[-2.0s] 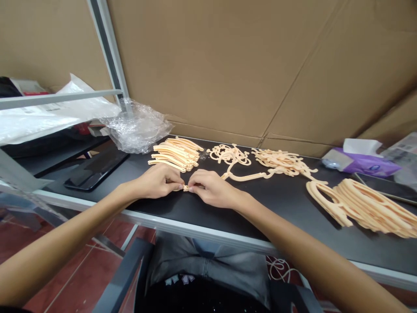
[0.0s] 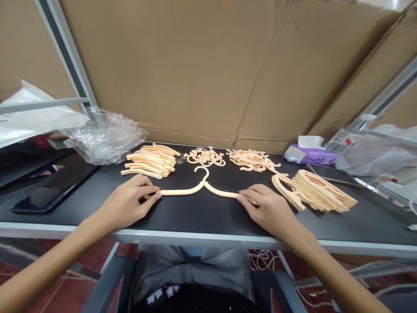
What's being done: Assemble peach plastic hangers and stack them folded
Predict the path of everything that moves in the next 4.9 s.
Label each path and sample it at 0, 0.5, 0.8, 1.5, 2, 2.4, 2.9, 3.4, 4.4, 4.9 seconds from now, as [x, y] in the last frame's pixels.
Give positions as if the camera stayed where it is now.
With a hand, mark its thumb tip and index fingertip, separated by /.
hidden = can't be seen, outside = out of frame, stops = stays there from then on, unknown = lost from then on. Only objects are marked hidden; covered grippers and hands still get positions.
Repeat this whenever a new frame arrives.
peach folding plastic hanger: [204, 183] [206, 180] [207, 180] [207, 180] [206, 179] [206, 179] [206, 179] [212, 186] stops
left hand: [160, 195]/[162, 192] [161, 197]/[162, 192] [155, 200]/[160, 195] [165, 201]/[165, 189] [172, 240]/[172, 208] [172, 236]/[171, 206] [172, 236]/[171, 206] [173, 236]/[172, 206] [168, 204]/[162, 199] [177, 203]/[192, 194]
right hand: [241, 196]/[238, 196] [240, 195]/[242, 198] [249, 199]/[249, 198] [252, 201]/[252, 194] [241, 244]/[245, 209] [239, 242]/[245, 209] [248, 200]/[252, 190] [242, 198]/[246, 197] [241, 201]/[239, 198] [241, 201]/[239, 197]

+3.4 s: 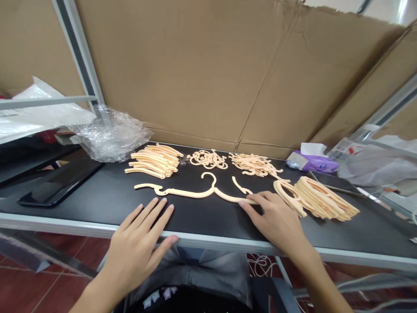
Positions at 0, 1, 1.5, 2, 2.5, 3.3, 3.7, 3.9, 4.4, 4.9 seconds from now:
peach folding plastic hanger: [214, 189] [215, 190] [215, 190] [216, 188] [216, 188] [215, 198] [216, 199] [215, 197] [219, 190] [222, 187]
left hand: [174, 236]/[174, 206] [171, 204]/[164, 199] [180, 204]/[194, 195] [178, 192]/[193, 193] [200, 191]/[194, 188] [223, 223]/[229, 182] [225, 222]/[228, 178] [225, 221]/[228, 178] [216, 202]/[216, 170] [208, 188]/[213, 176]
right hand: [244, 202]/[247, 201] [243, 204]/[240, 201] [243, 204]/[241, 200] [247, 202]/[240, 198] [246, 206]/[239, 204] [243, 219]/[233, 210] [232, 172]/[223, 171] [229, 172]/[222, 176] [232, 179]/[225, 183] [227, 185]/[221, 189]

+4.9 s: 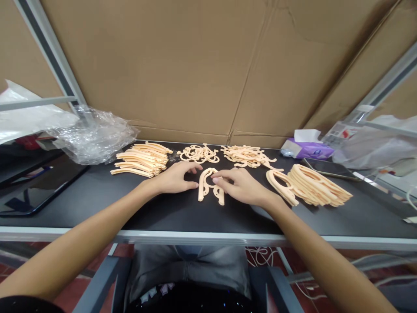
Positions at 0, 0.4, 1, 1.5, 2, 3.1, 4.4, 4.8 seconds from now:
peach folding plastic hanger: [211, 183] [215, 182] [225, 184] [279, 183] [292, 184] [284, 185] stops
left hand: [198, 184]/[203, 171] [201, 187]/[205, 183] [209, 200]/[219, 191] [210, 200]/[218, 191] [209, 201]/[217, 193] [169, 155]/[177, 150] [153, 168]/[157, 167] [154, 168]/[159, 166]
right hand: [215, 180]/[211, 184] [220, 174]/[224, 172] [227, 202]/[235, 186] [286, 198]/[297, 182] [298, 191]/[309, 184] [205, 164]/[205, 165] [204, 169]/[203, 166] [204, 170]/[203, 170]

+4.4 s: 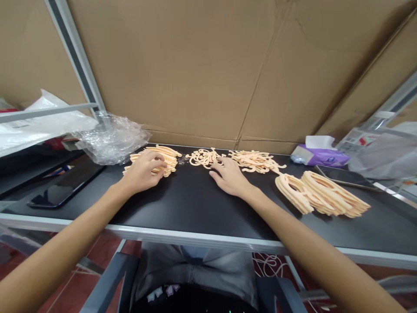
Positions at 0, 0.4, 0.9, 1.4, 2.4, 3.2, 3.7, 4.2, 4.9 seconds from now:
peach plastic hanger hook: hidden hidden [204, 169] [210, 164] [201, 139] [176, 124] [187, 134] [199, 170] [199, 168]
curved peach plastic hanger arm: hidden hidden hidden hidden hidden [159, 167] [204, 170] [219, 178] [227, 188]
left hand: [163, 169]/[167, 169] [164, 169]/[168, 168] [192, 179]/[202, 176] [199, 170]/[209, 166] [198, 154]/[197, 156] [174, 140]/[175, 137] [191, 151]/[190, 148] [203, 181]/[202, 181] [203, 179]/[203, 177]
right hand: [211, 172]/[210, 169] [212, 173]/[211, 173] [209, 175]/[209, 175] [215, 166]/[212, 170] [218, 159]/[211, 158] [159, 165]/[163, 167] [220, 167]/[220, 172] [219, 177]/[217, 173] [213, 180]/[209, 183]

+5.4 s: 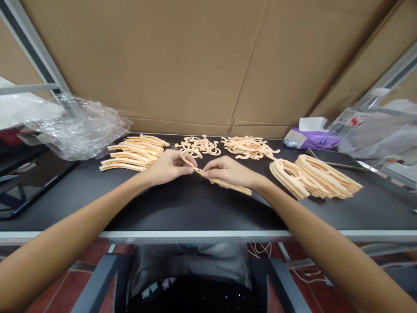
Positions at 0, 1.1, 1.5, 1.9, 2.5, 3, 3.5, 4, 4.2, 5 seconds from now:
peach plastic hanger hook: [189, 159] [194, 159] [198, 162] [199, 162] [201, 156] [202, 158] [198, 163] [193, 176] [194, 172] [200, 174]
curved peach plastic hanger arm: [225, 183] [225, 185] [224, 185] [224, 185] [227, 186] [226, 186] [228, 185] [229, 187] [229, 186] [231, 199]
left hand: [197, 173]/[196, 170] [195, 173]/[196, 172] [196, 173]/[198, 174] [195, 173]/[197, 174] [197, 169]/[197, 169] [197, 171]/[197, 172] [198, 173]/[199, 172] [199, 177]/[198, 176] [198, 177]/[198, 177] [197, 191]/[201, 190]
right hand: [205, 176]/[204, 181] [203, 175]/[204, 183] [204, 174]/[208, 184] [204, 173]/[213, 185] [206, 173]/[210, 183] [206, 174]/[211, 183] [206, 174]/[210, 184] [207, 176]/[206, 183] [207, 176]/[209, 186] [208, 191]/[220, 200]

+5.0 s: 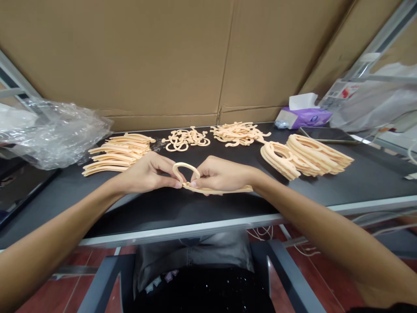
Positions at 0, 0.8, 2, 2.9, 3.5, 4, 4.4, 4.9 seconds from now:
peach plastic hanger hook: [184, 169] [189, 163] [195, 148] [185, 144] [176, 151] [177, 159] [182, 160] [182, 160]
curved peach plastic hanger arm: [219, 190] [218, 193] [216, 180] [204, 170] [201, 168] [205, 177] [210, 178] [210, 178]
left hand: [183, 186]/[187, 185] [186, 187]/[182, 191] [187, 171]/[194, 174] [184, 166]/[178, 174] [181, 155]/[178, 164] [177, 170]/[173, 178] [122, 166]/[128, 164] [114, 173]/[119, 171]
right hand: [195, 185]/[207, 193] [192, 191]/[205, 196] [190, 174]/[196, 184] [197, 146]/[200, 152] [193, 170]/[193, 171] [202, 177]/[206, 178] [197, 169]/[204, 173] [197, 170]/[203, 174]

